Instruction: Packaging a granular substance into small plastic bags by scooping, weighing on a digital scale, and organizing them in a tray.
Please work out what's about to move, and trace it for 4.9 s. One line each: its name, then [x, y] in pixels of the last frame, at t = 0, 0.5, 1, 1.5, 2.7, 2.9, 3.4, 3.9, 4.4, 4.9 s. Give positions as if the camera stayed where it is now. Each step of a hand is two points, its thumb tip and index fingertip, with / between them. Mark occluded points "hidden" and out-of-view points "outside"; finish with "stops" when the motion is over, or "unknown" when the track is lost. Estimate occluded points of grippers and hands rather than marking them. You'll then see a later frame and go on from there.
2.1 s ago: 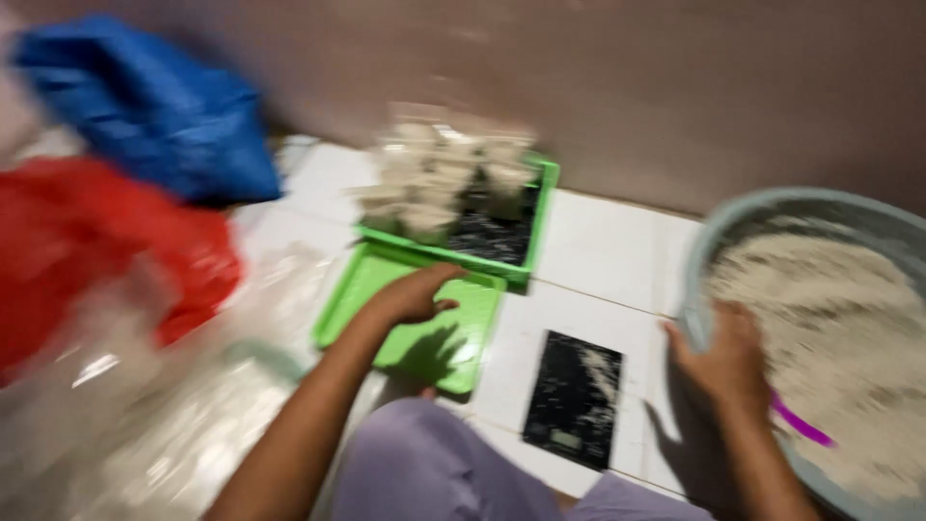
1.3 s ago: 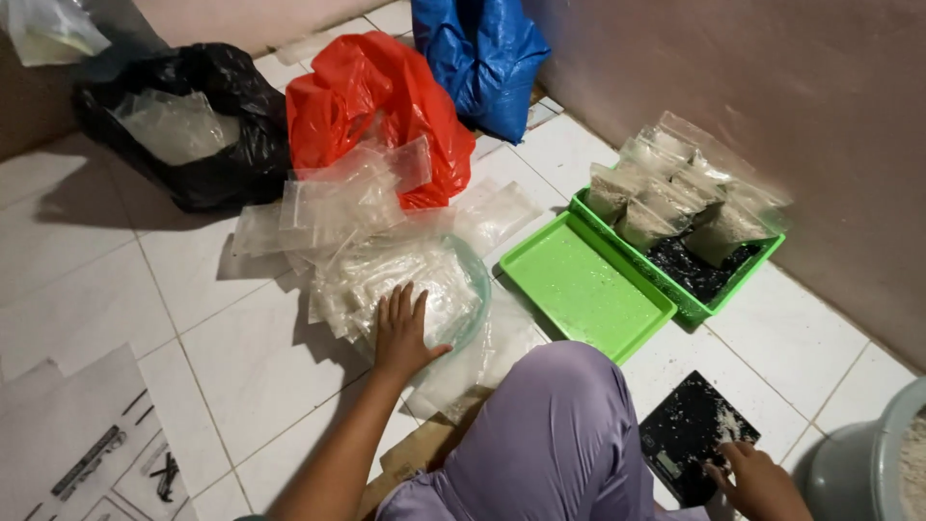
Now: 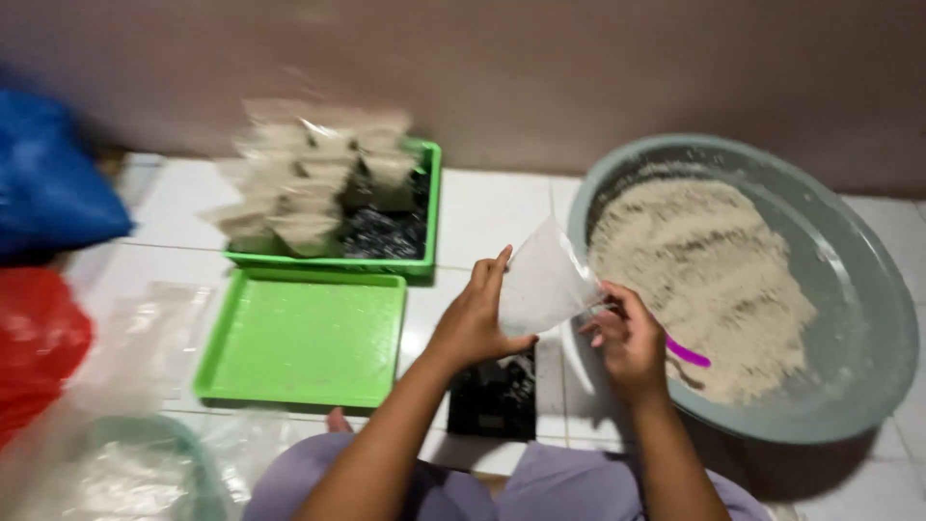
purple plastic spoon: [677, 350] [677, 350] [677, 350] [635, 307] [819, 283] [768, 299] [741, 322] [793, 241] [715, 246] [786, 229]
small clear plastic bag: [547, 282] [519, 289] [542, 311] [551, 323] [665, 262] [668, 263] [666, 267] [667, 273] [669, 271] [666, 264]
left hand: [532, 344]/[508, 246] [551, 329]/[497, 240] [559, 352]/[530, 267] [573, 359]/[549, 292] [682, 292]/[647, 232] [682, 302]/[653, 233] [675, 307]/[648, 240] [677, 312]/[651, 243] [677, 310]/[645, 239] [676, 299]/[645, 238]
right hand: [603, 311]/[605, 288] [537, 312]/[537, 311] [684, 315]/[704, 317] [634, 330]/[651, 337] [824, 311]/[822, 314] [762, 320]/[765, 323] [758, 330]/[748, 335] [798, 247]/[833, 268] [709, 260]/[723, 262] [814, 252]/[822, 263]

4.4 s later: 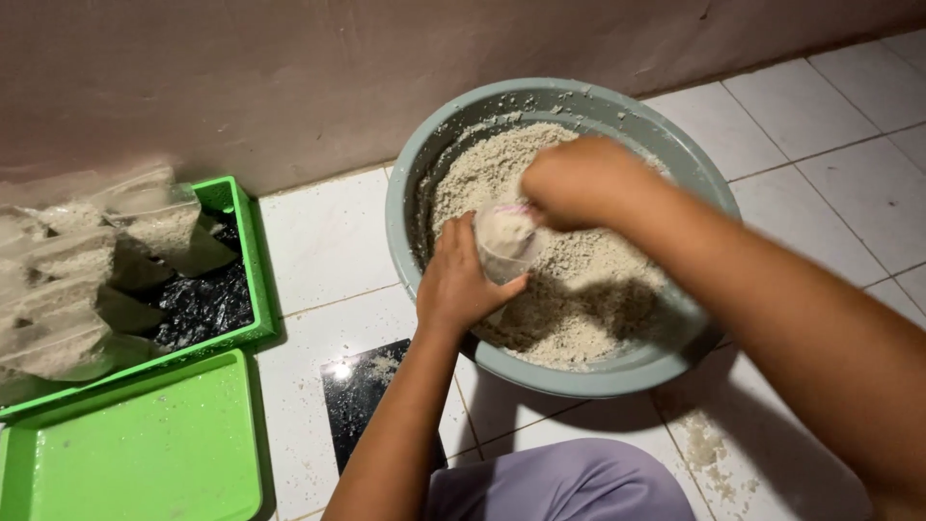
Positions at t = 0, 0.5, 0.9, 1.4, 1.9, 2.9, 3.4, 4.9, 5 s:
purple plastic spoon: [521, 217] [588, 175] [557, 240] [564, 277] [586, 195] [588, 247] [569, 312] [600, 247] [581, 251]
right hand: [541, 220]/[556, 218] [631, 181]/[645, 187] [580, 257]/[587, 257] [587, 279]/[591, 284] [621, 188]/[634, 197] [635, 255]/[641, 264] [571, 256]/[567, 253] [614, 289]/[616, 285] [612, 274]/[612, 269]

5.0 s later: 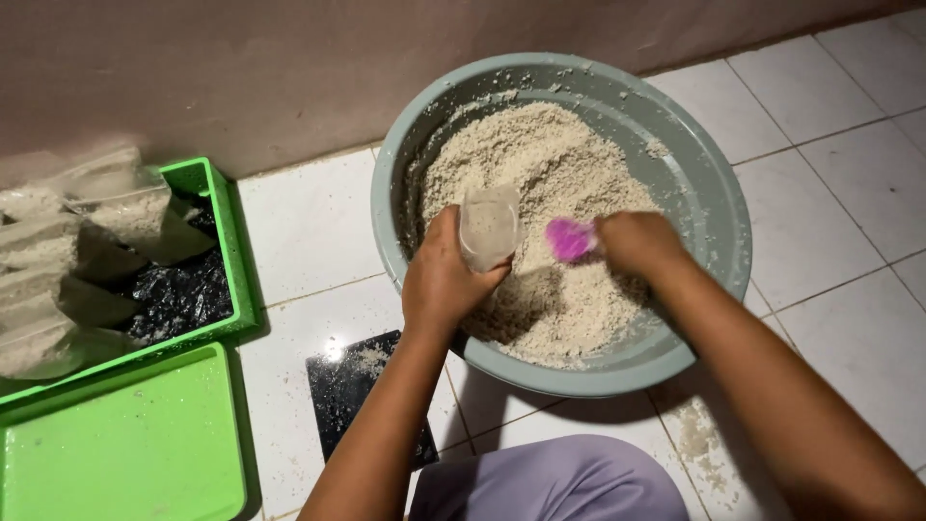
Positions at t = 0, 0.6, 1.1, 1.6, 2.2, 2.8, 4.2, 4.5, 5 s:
purple plastic spoon: [576, 239] [568, 298] [593, 188] [524, 207] [550, 177] [548, 263] [496, 220] [554, 161] [596, 217]
right hand: [608, 263]/[608, 257] [589, 296]/[601, 299] [632, 187]/[635, 207] [552, 198]/[568, 211] [607, 174]/[624, 179] [582, 269]/[586, 270] [544, 242]/[550, 250] [616, 174]/[627, 194] [653, 246]/[652, 250]

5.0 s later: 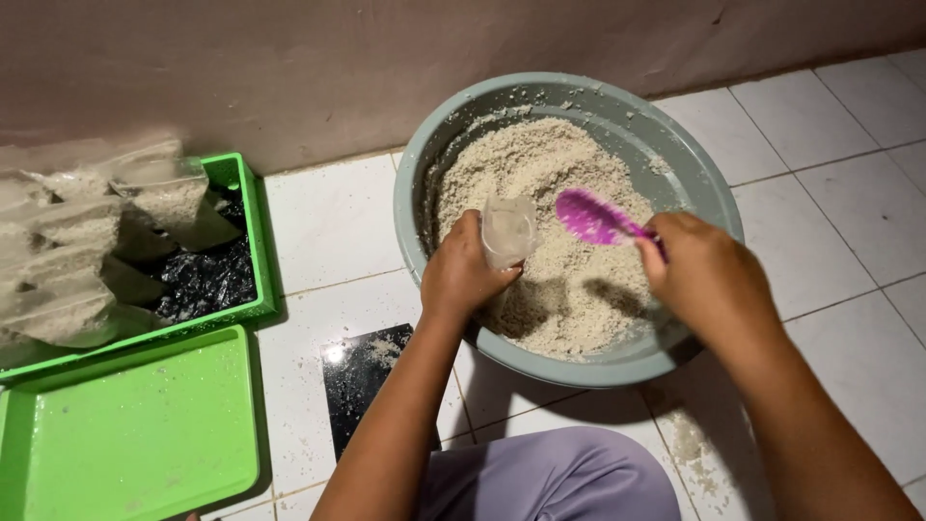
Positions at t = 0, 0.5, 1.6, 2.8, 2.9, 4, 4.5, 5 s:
purple plastic spoon: [602, 220] [557, 205] [590, 259] [563, 307] [559, 304] [574, 314] stops
small clear plastic bag: [508, 233] [508, 236] [511, 234] [512, 233] [514, 235] [600, 268] [442, 313] [261, 423]
left hand: [516, 274]/[480, 227] [520, 278]/[483, 226] [522, 278]/[485, 229] [522, 276]/[484, 228] [523, 278]/[486, 228] [516, 214]/[508, 209] [336, 248]/[345, 295] [257, 398]/[247, 411]
right hand: [654, 248]/[652, 252] [608, 210]/[610, 213] [631, 269]/[627, 272] [582, 317]/[583, 315] [570, 307]/[571, 300] [643, 239]/[630, 236] [500, 259]/[485, 262] [300, 389]/[301, 395]

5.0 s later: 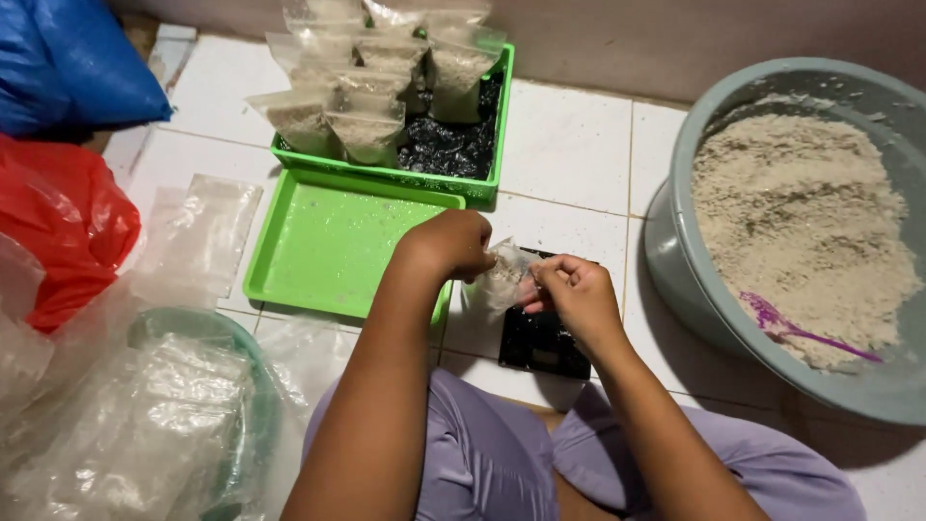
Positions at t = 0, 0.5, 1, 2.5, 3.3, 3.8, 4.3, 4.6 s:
purple plastic spoon: [789, 327] [789, 327] [789, 327] [789, 327] [789, 327] [767, 306] [742, 273] [751, 274]
small clear plastic bag: [501, 281] [497, 277] [585, 293] stops
left hand: [492, 261]/[477, 268] [467, 266]/[468, 264] [571, 271]/[560, 270] [533, 262]/[500, 259] [509, 270]/[500, 256] [511, 268]/[494, 257] [519, 264]/[501, 258] [519, 264]/[501, 257]
right hand: [533, 270]/[530, 275] [525, 270]/[523, 273] [623, 291]/[618, 294] [612, 311]/[617, 305] [813, 302]/[808, 298] [817, 328]/[810, 330] [767, 292]/[762, 295] [790, 291]/[779, 296]

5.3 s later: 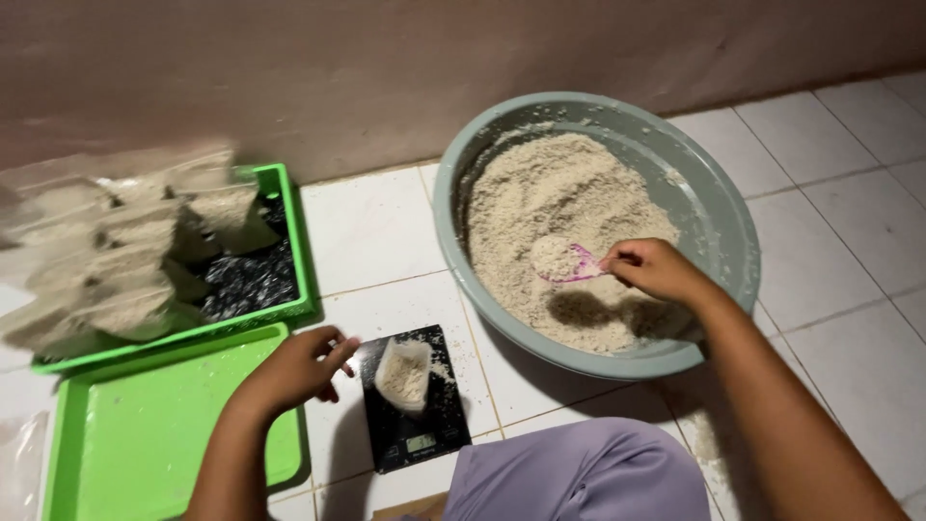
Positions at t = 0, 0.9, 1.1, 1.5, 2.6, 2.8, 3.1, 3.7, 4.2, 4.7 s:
purple plastic spoon: [579, 263] [421, 351] [428, 351] [444, 350] [452, 349] [464, 335] [560, 248] [528, 275] [549, 259] [564, 248]
small clear plastic bag: [404, 375] [411, 375] [399, 396] [402, 374] stops
left hand: [361, 343]/[355, 361] [379, 362]/[377, 367] [377, 365]/[374, 369] [337, 350]/[327, 357] [312, 354]/[295, 370] [305, 357]/[302, 367] [317, 361]/[319, 335] [340, 363]/[336, 353] stops
right hand: [611, 266]/[605, 272] [453, 334]/[461, 348] [425, 342]/[425, 358] [477, 346]/[504, 370] [491, 347]/[507, 371] [505, 333]/[516, 350] [597, 251]/[605, 262] [547, 278]/[551, 283] [578, 269]/[577, 276] [591, 262]/[592, 260]

